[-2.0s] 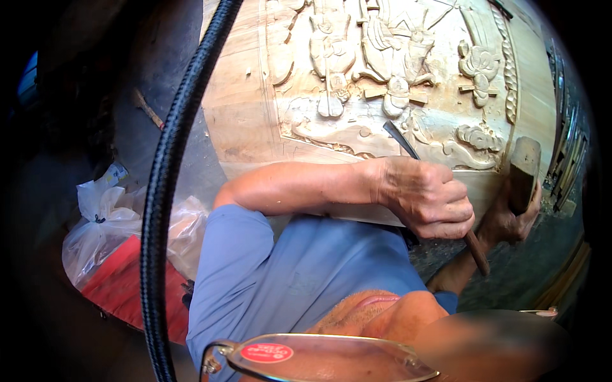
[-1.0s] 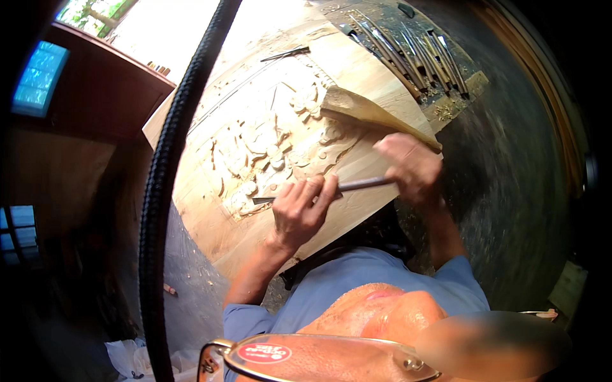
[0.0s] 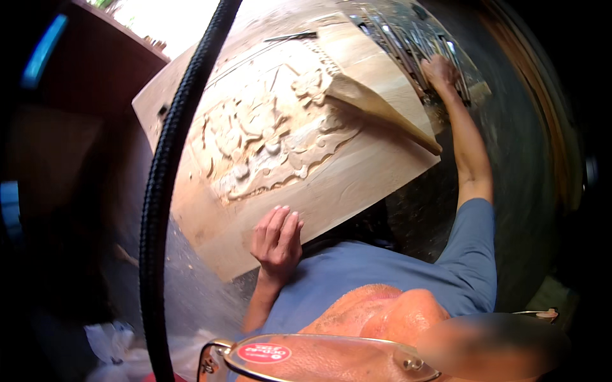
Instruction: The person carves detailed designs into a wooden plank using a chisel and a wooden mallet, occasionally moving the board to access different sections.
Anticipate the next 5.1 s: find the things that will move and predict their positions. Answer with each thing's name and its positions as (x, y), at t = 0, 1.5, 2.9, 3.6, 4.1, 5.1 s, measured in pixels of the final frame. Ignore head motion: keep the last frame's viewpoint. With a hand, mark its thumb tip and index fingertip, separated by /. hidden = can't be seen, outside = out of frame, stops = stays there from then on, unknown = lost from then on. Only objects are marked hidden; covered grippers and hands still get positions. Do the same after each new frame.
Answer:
short chisel with metal socket and stubby handle: (293, 37) (311, 31) (284, 212) (138, 133) (158, 144) (211, 172)
left hand: (301, 219)/(299, 213) (196, 189)/(195, 188) (259, 216)/(262, 200) (147, 125)/(146, 127) (160, 99)/(154, 100) (211, 173)/(208, 173)
right hand: (428, 62)/(437, 65) (342, 17)/(342, 8) (311, 228)/(311, 220) (380, 125)/(391, 99) (384, 126)/(391, 102) (387, 122)/(403, 101)

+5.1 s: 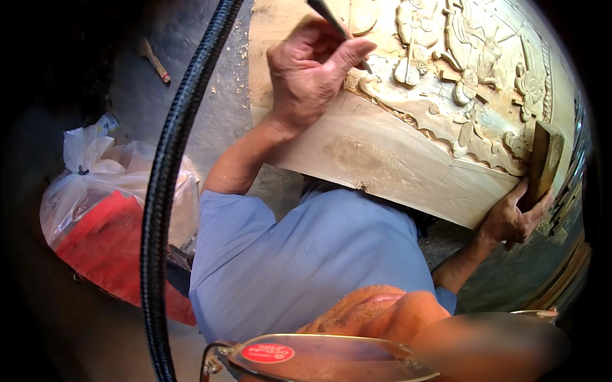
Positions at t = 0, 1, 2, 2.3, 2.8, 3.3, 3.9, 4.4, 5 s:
wooden mallet: (542, 170) (541, 168) hidden hidden hidden hidden (500, 149) (454, 127) (451, 136)
short chisel with metal socket and stubby handle: (339, 31) (332, 44) (363, 52) (373, 53) (355, 42) (378, 53) (355, 45) (362, 70) (320, 57)
left hand: (365, 44)/(356, 38) (364, 62)/(355, 52) (382, 65)/(364, 59) (383, 68)/(369, 63) (366, 55)/(361, 52) (377, 68)/(370, 65) (361, 61)/(358, 59) (365, 76)/(358, 76) (346, 73)/(345, 68)

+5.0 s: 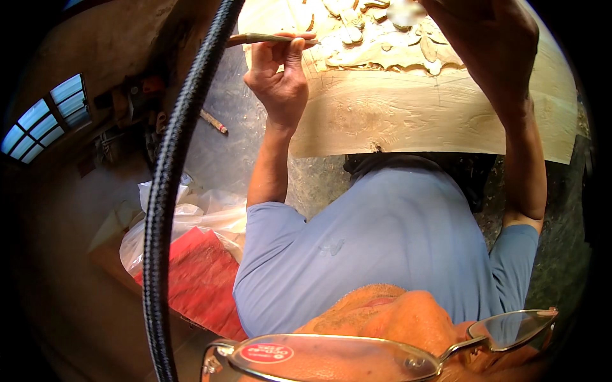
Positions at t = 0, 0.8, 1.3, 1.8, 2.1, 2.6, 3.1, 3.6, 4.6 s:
wooden mallet: (381, 4) (387, 17) (340, 19) (489, 39) (470, 54) (467, 59) (376, 32) (433, 8) outside
short chisel with metal socket and stubby handle: (271, 38) (310, 42) (315, 52) (283, 32) (299, 48) (307, 53) (295, 45) (282, 38) (310, 40)
left hand: (303, 39)/(297, 36) (321, 50)/(321, 47) (325, 57)/(326, 55) (304, 34)/(300, 32) (316, 55)/(314, 53) (318, 60)/(319, 57) (323, 55)/(323, 52) (311, 41)/(299, 39) (324, 49)/(318, 42)

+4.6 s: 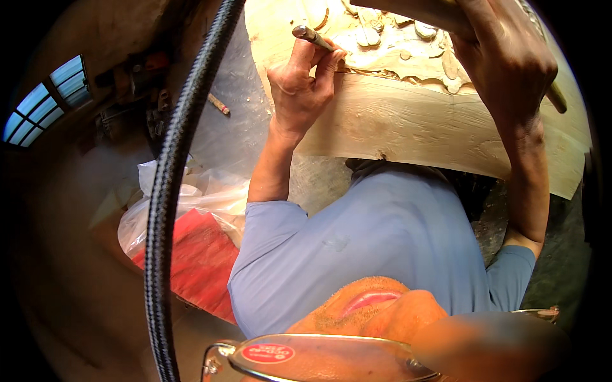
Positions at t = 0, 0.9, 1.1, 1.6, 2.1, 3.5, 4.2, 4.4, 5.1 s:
wooden mallet: (454, 19) outside outside outside outside hidden outside hidden hidden
short chisel with metal socket and stubby handle: (321, 42) (310, 24) (310, 28) (305, 29) (318, 35) (289, 21) (315, 16) (296, 16) (291, 12)
left hand: (335, 52)/(329, 45) (330, 32)/(325, 29) (331, 35)/(326, 32) (326, 36)/(324, 32) (326, 38)/(323, 36) (323, 23)/(315, 22) (323, 21)/(316, 19) (321, 15)/(312, 14) (320, 12)/(310, 13)

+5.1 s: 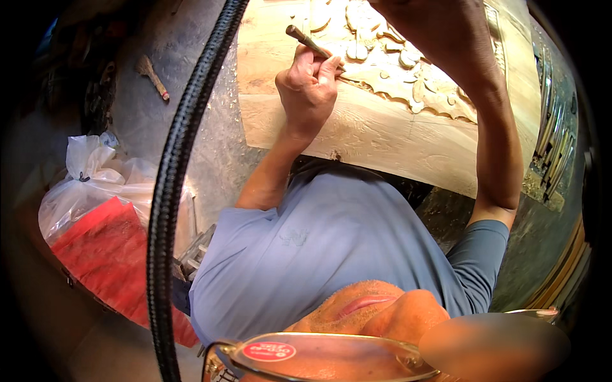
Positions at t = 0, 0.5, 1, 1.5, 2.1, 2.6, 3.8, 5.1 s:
wooden mallet: hidden hidden (403, 24) (397, 17) hidden hidden (450, 168) (446, 157)
short chisel with metal socket and stubby handle: (317, 49) (328, 52) (325, 45) (353, 44) (323, 49) (327, 51) (254, 84) hidden
left hand: (337, 59)/(330, 57) (343, 60)/(333, 58) (343, 52)/(335, 53) (355, 58)/(348, 57) (343, 54)/(339, 56) (346, 55)/(341, 57) (264, 77)/(257, 76) unknown
right hand: outside outside (417, 24)/outside (408, 5)/outside outside outside (448, 159)/(477, 153) (447, 150)/(472, 145)

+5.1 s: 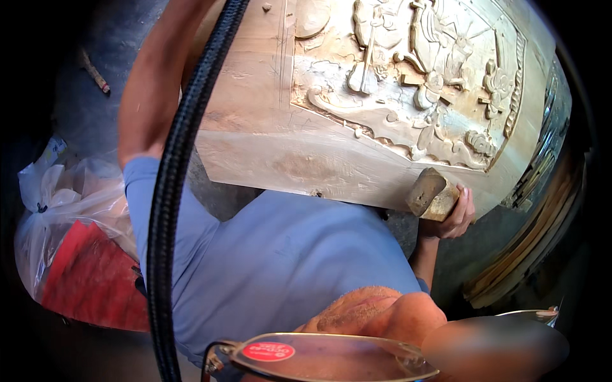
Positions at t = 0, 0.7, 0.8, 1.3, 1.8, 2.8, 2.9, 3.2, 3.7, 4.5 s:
wooden mallet: (435, 196) (436, 196) (436, 196) (437, 193) (560, 211) (556, 258) (554, 264) (547, 159) (535, 141) (567, 209)
short chisel with metal socket and stubby handle: hidden (375, 58) (376, 58) (405, 76) (430, 103) (427, 106) (427, 106) (434, 100) (440, 110) (433, 82)
right hand: (437, 186)/(465, 192) (434, 183)/(466, 192) (434, 183)/(466, 192) (435, 183)/(468, 187) (520, 169)/(568, 180) (545, 196)/(573, 222) (558, 214)/(577, 228) (529, 153)/(569, 157) (525, 157)/(567, 157) (534, 167)/(570, 206)

